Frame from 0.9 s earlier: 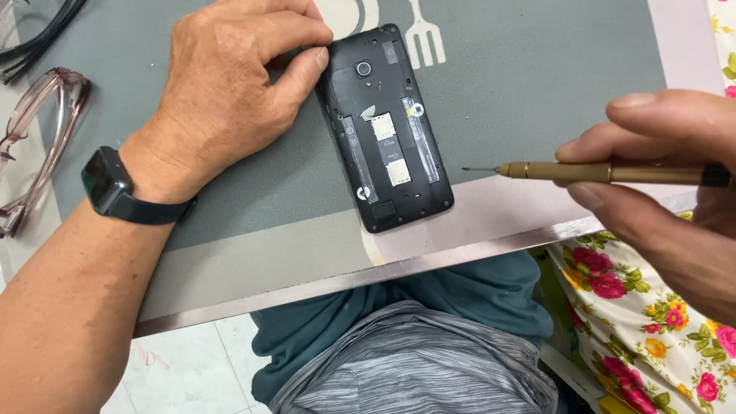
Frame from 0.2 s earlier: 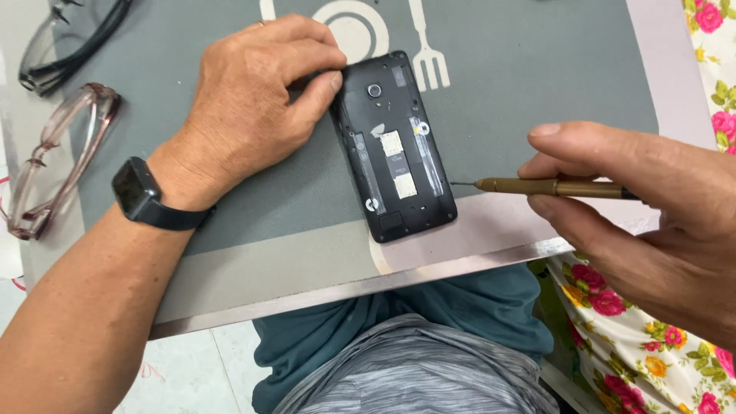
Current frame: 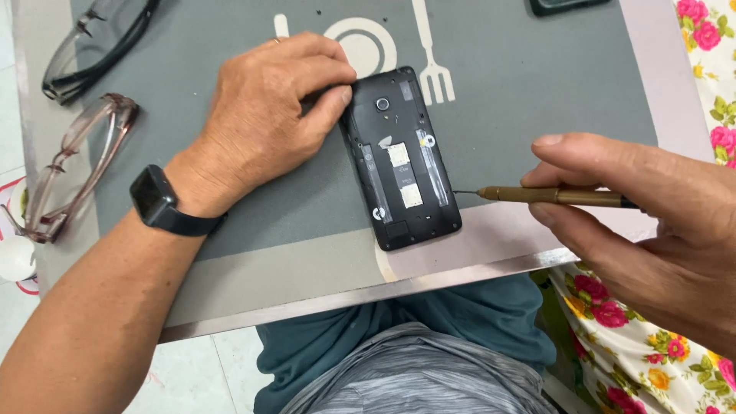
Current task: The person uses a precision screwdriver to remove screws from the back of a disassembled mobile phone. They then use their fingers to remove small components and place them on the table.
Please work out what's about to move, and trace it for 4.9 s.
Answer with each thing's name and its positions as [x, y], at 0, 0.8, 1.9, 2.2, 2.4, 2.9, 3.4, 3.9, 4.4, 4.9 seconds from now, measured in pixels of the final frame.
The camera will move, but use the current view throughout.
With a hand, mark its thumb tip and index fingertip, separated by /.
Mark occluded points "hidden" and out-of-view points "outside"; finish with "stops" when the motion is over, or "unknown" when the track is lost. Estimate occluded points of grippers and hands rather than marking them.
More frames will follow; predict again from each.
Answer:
gold precision screwdriver: [550, 195] [579, 165] [572, 170] [572, 160] [571, 159] [570, 167] [569, 176] [577, 174] [586, 160] [584, 160]
left hand: [341, 86]/[353, 83] [324, 73]/[327, 88] [324, 78]/[327, 89] [323, 74]/[326, 89] [321, 75]/[324, 88] [323, 75]/[328, 87] [319, 77]/[324, 85] [297, 70]/[302, 83] [282, 71]/[289, 80] [279, 72]/[285, 84]
right hand: [546, 209]/[543, 139] [583, 169]/[623, 103] [573, 167]/[608, 112] [567, 158]/[605, 105] [568, 151]/[605, 103] [570, 161]/[604, 112] [576, 177]/[609, 123] [584, 175]/[615, 118] [594, 164]/[625, 107] [597, 165]/[585, 156]

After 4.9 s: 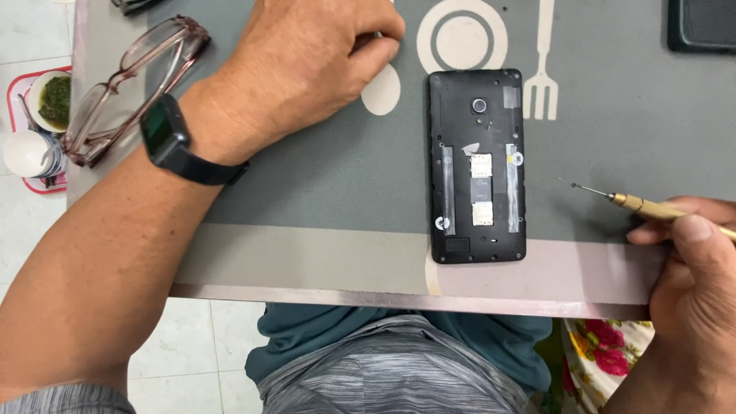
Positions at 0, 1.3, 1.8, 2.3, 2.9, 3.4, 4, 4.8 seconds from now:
gold precision screwdriver: [669, 214] [634, 237] [640, 225] [653, 219] [667, 221] [664, 226] [626, 237] [625, 238]
left hand: [381, 35]/[382, 51] [380, 36]/[390, 52] [389, 32]/[399, 39] [386, 37]/[398, 41] [382, 36]/[397, 38] [384, 37]/[399, 37] [382, 36]/[395, 40] [381, 37]/[396, 43]
right hand: [686, 225]/[669, 209] [632, 238]/[696, 186] [645, 217]/[678, 180] [673, 209]/[695, 174] [682, 227]/[729, 177] [682, 232]/[731, 182] [628, 234]/[677, 184] [618, 242]/[688, 184]

